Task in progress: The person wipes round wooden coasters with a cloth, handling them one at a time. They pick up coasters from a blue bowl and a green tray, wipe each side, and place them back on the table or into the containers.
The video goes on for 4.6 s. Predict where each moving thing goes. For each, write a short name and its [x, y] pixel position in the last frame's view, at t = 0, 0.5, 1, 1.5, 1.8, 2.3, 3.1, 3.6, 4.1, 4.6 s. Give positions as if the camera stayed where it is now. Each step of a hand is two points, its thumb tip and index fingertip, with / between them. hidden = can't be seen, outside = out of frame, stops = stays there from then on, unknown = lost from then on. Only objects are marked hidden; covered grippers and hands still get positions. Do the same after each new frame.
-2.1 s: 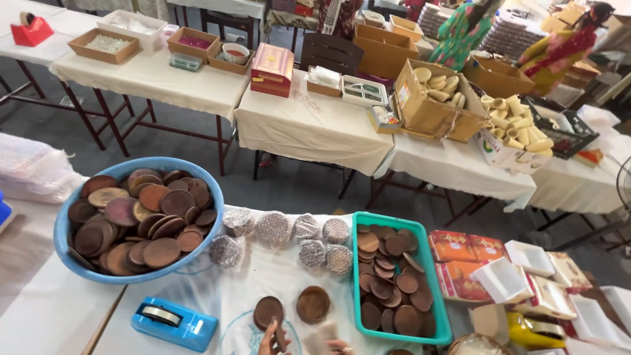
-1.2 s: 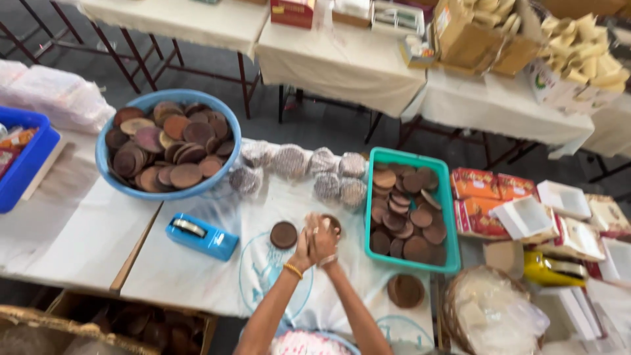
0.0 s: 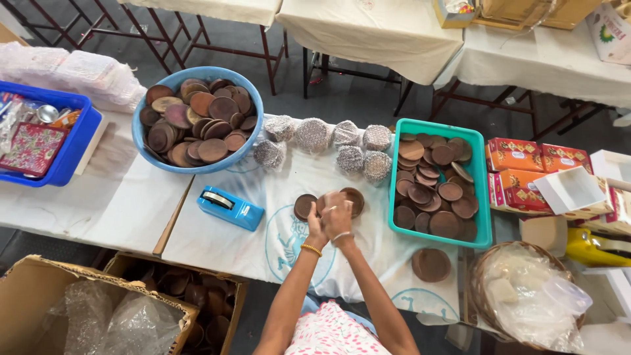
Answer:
round dark wooden coaster: [322, 206] [324, 215] [335, 219] [333, 218] [327, 217] [329, 220] [333, 217] [333, 224] [335, 222] [337, 220]
small beige wiping cloth: [332, 202] [336, 202] [341, 202] [334, 226] [330, 237] [329, 234] [325, 227] [343, 216] [339, 225] [337, 224]
left hand: [315, 200]/[332, 195] [319, 203]/[335, 198] [329, 204]/[347, 209] [331, 204]/[342, 200] [322, 199]/[343, 195] [324, 201]/[351, 197] [319, 206]/[341, 202] stops
right hand: [325, 213]/[328, 200] [322, 208]/[324, 191] [342, 192]/[344, 197] [348, 206]/[343, 193] [330, 210]/[335, 194] [329, 200]/[334, 185] [324, 229]/[323, 216] [343, 220]/[342, 208] [339, 225]/[338, 216] [336, 225]/[336, 215]

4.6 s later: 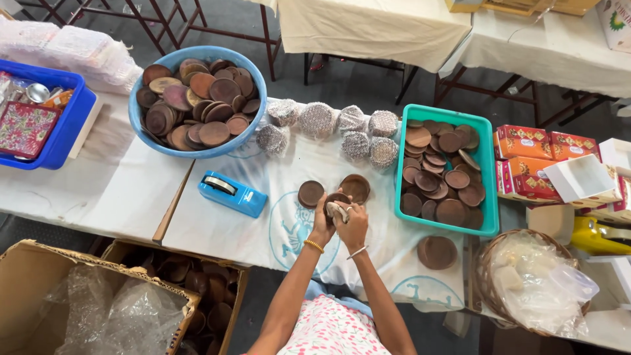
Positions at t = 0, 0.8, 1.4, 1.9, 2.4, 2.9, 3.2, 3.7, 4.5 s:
small beige wiping cloth: [336, 211] [345, 211] [346, 211] [343, 211] [344, 213] [353, 209] [341, 209] [349, 206] [357, 206]
right hand: [335, 211]/[336, 202] [340, 210]/[340, 204] [343, 215]/[348, 204] [337, 213]/[338, 203] [340, 214]/[343, 208] [353, 207]/[352, 199] [338, 210]/[340, 202] [347, 204]/[351, 199] [358, 202]/[363, 196]

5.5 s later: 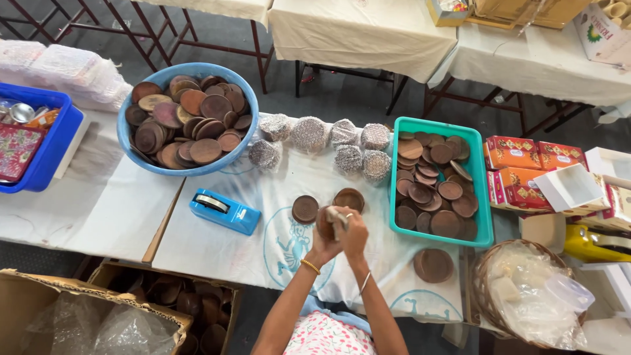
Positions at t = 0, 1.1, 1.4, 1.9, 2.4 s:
round dark wooden coaster: [326, 224] [348, 198] [351, 197] [349, 201] [345, 207]
small beige wiping cloth: [337, 220] [365, 249] stops
left hand: [321, 212]/[345, 210] [298, 250]/[275, 233] [300, 249]/[279, 231] [300, 251]/[278, 232] [307, 244]/[289, 219]
right hand: [336, 217]/[337, 209] [352, 214]/[347, 178] [363, 210]/[345, 183] [353, 202]/[336, 193] [350, 213]/[341, 201]

